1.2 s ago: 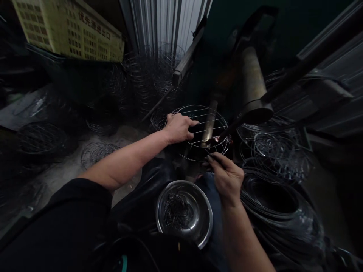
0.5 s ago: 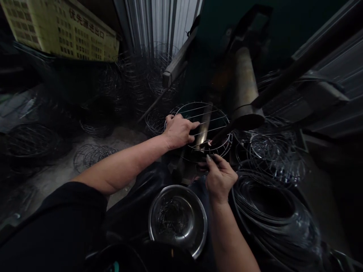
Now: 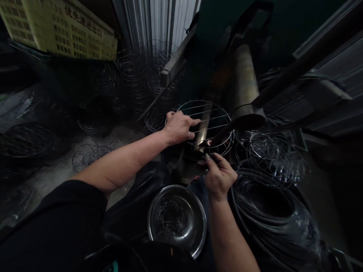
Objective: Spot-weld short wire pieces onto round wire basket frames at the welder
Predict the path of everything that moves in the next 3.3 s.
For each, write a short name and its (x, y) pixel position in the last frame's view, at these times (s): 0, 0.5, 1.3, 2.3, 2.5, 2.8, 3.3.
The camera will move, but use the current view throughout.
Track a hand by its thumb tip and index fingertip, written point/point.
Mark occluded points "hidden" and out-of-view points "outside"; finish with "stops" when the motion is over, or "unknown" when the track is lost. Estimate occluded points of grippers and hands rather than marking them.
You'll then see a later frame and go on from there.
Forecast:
short wire piece: (206, 151) (208, 150) (199, 154) (204, 151) (204, 150) (205, 149) (204, 152)
right hand: (207, 155)/(210, 153) (208, 151)/(209, 150) (200, 157)/(199, 154) (207, 155)/(206, 153) stops

